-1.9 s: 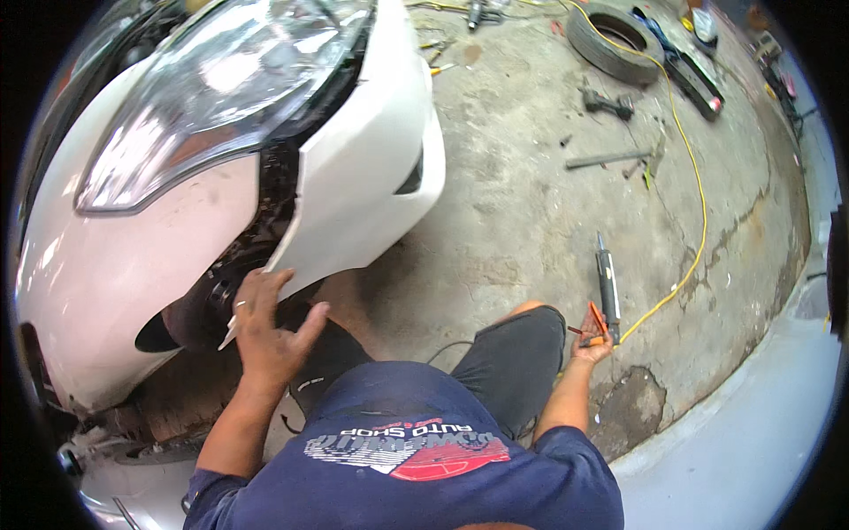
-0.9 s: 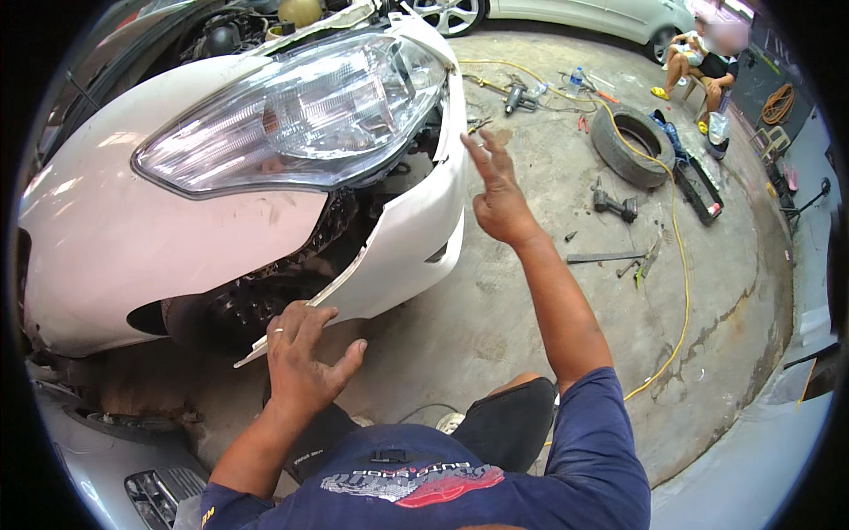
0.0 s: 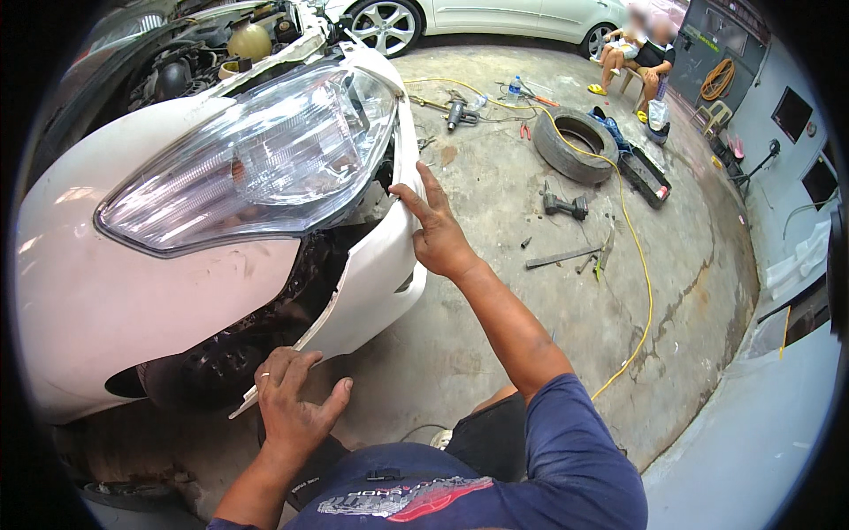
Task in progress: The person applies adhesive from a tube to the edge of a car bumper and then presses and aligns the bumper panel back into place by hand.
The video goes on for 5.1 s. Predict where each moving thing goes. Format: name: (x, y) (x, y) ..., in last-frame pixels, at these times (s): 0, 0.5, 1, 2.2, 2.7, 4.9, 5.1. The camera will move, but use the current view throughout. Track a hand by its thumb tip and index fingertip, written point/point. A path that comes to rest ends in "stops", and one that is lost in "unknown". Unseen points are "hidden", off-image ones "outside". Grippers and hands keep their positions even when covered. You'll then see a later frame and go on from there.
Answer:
left hand: (340, 387)/(316, 360) (333, 386)/(309, 358) (312, 390)/(295, 361) (331, 387)/(311, 358) (328, 389)/(306, 359) (314, 376)/(297, 345) (299, 375)/(285, 347)
right hand: (423, 230)/(390, 190) (432, 250)/(420, 200) (545, 425)/(558, 380) (430, 243)/(406, 184) (426, 239)/(418, 187) (570, 396)/(559, 399) (531, 451)/(517, 454)

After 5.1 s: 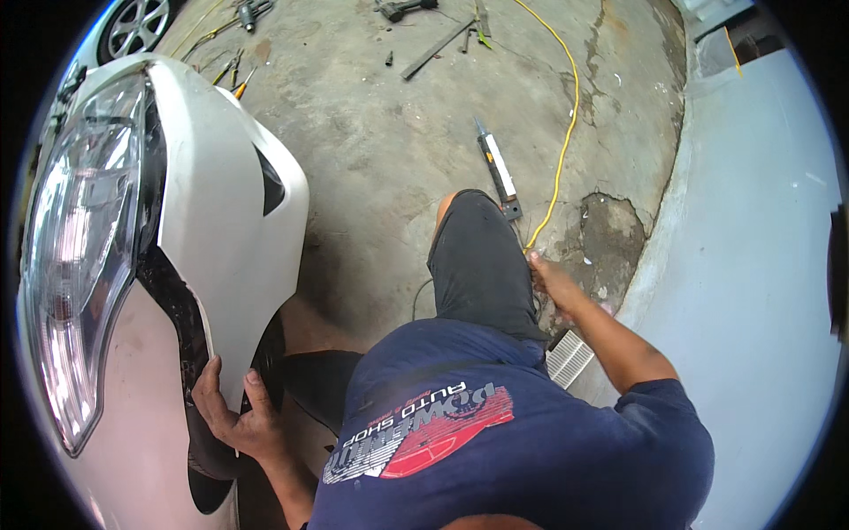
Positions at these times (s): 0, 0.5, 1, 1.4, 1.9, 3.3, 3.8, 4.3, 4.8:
caulking gun with adhesive tube: (499, 170) (499, 170) (506, 163) (434, 158) stops
white car bumper panel: (219, 219) (219, 214) (218, 216) (212, 236) (214, 215) (274, 182) (214, 253) (235, 206) (249, 185)
left hand: (243, 371)/(215, 359) (237, 367)/(211, 357) (236, 367)/(210, 360) (245, 382)/(217, 374) (264, 372)/(236, 367) (256, 442)/(226, 442) (251, 421)/(223, 387) (245, 406)/(223, 396) (240, 416)/(228, 422)
right hand: (529, 253)/(520, 261) (478, 246)/(481, 200) (508, 215)/(509, 184) (467, 180)/(462, 156) (463, 209)/(459, 185) (247, 114)/(283, 116) unknown

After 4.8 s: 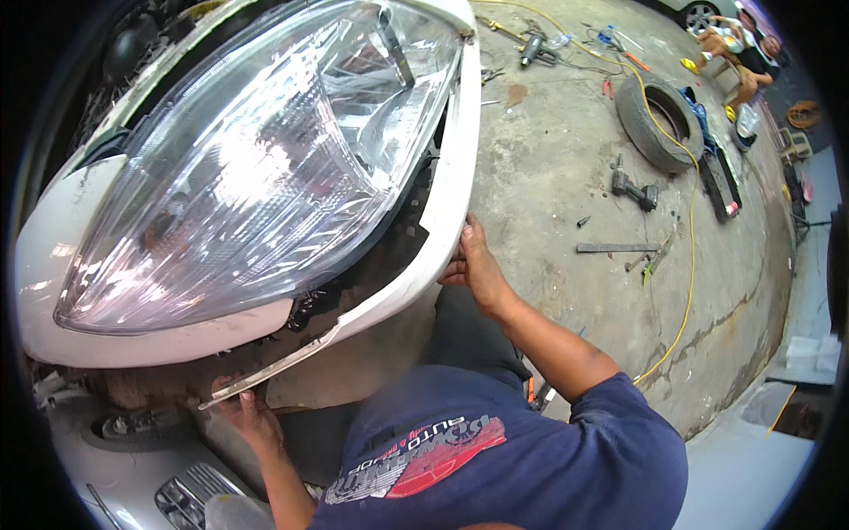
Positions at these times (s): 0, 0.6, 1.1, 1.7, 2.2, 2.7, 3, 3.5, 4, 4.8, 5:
white car bumper panel: (427, 265) (420, 263) (409, 263) (405, 261) (392, 264) (379, 257) (379, 267) (384, 272) (331, 310) stops
left hand: (246, 392)/(225, 375) (245, 405)/(225, 390) (245, 387)/(229, 375) (252, 386)/(236, 373) (235, 387)/(219, 369) (224, 375)/(210, 361) (227, 369)/(215, 360) (242, 358)/(228, 353) (251, 356)/(237, 351) (248, 343)/(234, 331) (247, 338)/(238, 326)
right hand: (468, 222)/(463, 215) (463, 223)/(456, 207) (459, 222)/(462, 209) (459, 227)/(469, 214) (445, 226)/(463, 209) (479, 127)/(505, 105) (459, 92)/(487, 70) (472, 157)/(483, 121) (351, 381)/(327, 350) (345, 369)/(330, 345) (344, 365)/(334, 346)

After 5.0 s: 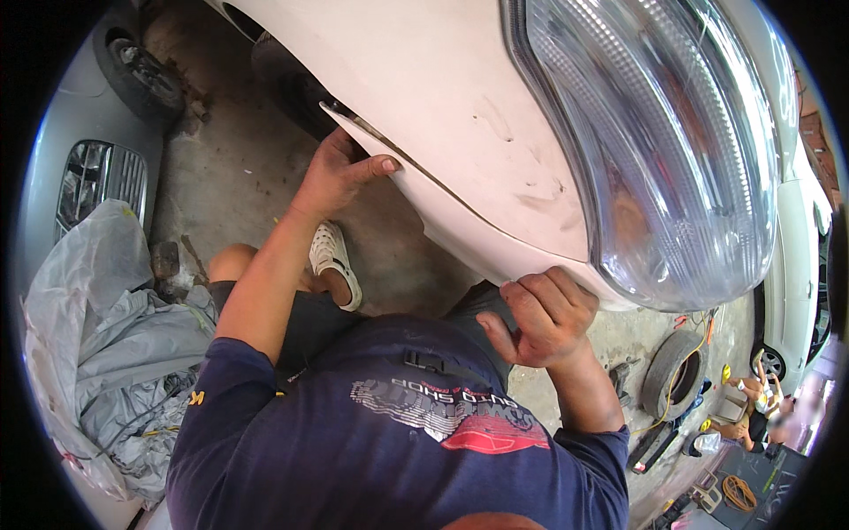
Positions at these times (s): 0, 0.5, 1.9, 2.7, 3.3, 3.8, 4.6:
white car bumper panel: (524, 265) (554, 275) (489, 244) (464, 240) (465, 237) (461, 241) (499, 217)
left hand: (397, 161)/(385, 134) (391, 157)/(379, 129) (411, 162)/(382, 98) (370, 119)/(384, 98) (371, 115)/(384, 110) (383, 139)/(393, 136) (443, 241)/(459, 213)
right hand: (485, 308)/(509, 294) (435, 300)/(467, 298) (445, 289)/(469, 295) (451, 287)/(473, 293) (449, 284)/(472, 291) (453, 284)/(472, 288) (481, 336)/(494, 323)

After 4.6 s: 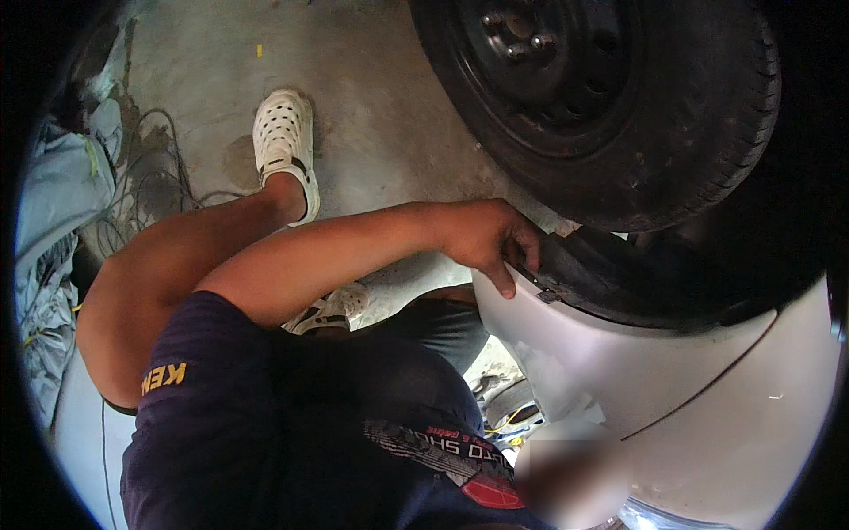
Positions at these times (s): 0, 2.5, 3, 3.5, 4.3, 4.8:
white car bumper panel: (597, 371) (599, 394) (578, 397) (586, 394) (566, 360) (590, 415)
left hand: (506, 300)/(535, 270) (518, 337)/(562, 303) (458, 256)/(512, 227) (481, 244)/(501, 230) (603, 211)/(580, 193) (706, 260)/(701, 191)

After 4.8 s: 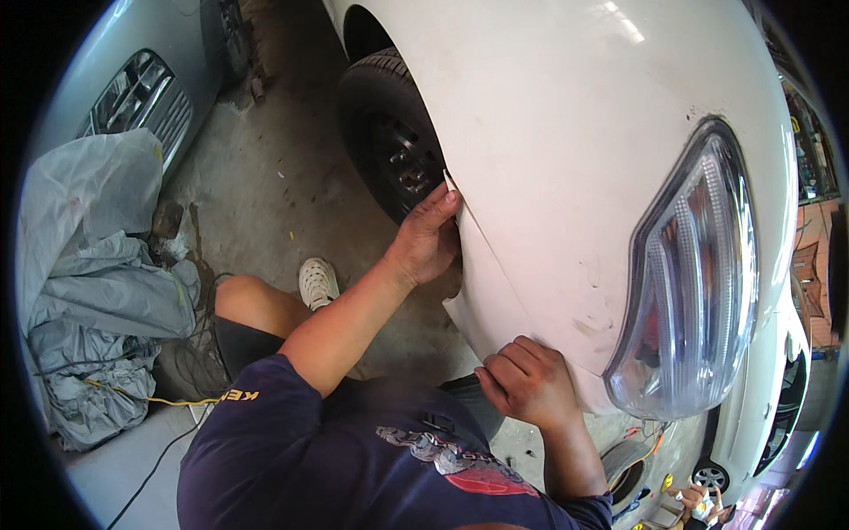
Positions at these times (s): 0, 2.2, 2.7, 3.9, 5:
white car bumper panel: (511, 329) (569, 377) (581, 393) (602, 411) (616, 412)
left hand: (454, 192)/(475, 176) (461, 196)/(471, 168) (488, 360)/(494, 333) (553, 330)/(580, 293) (496, 353)/(559, 338)
right hand: (482, 371)/(498, 376) (478, 376)/(495, 377) (507, 428)/(525, 433) (583, 366)/(676, 408) (584, 368)/(674, 408)

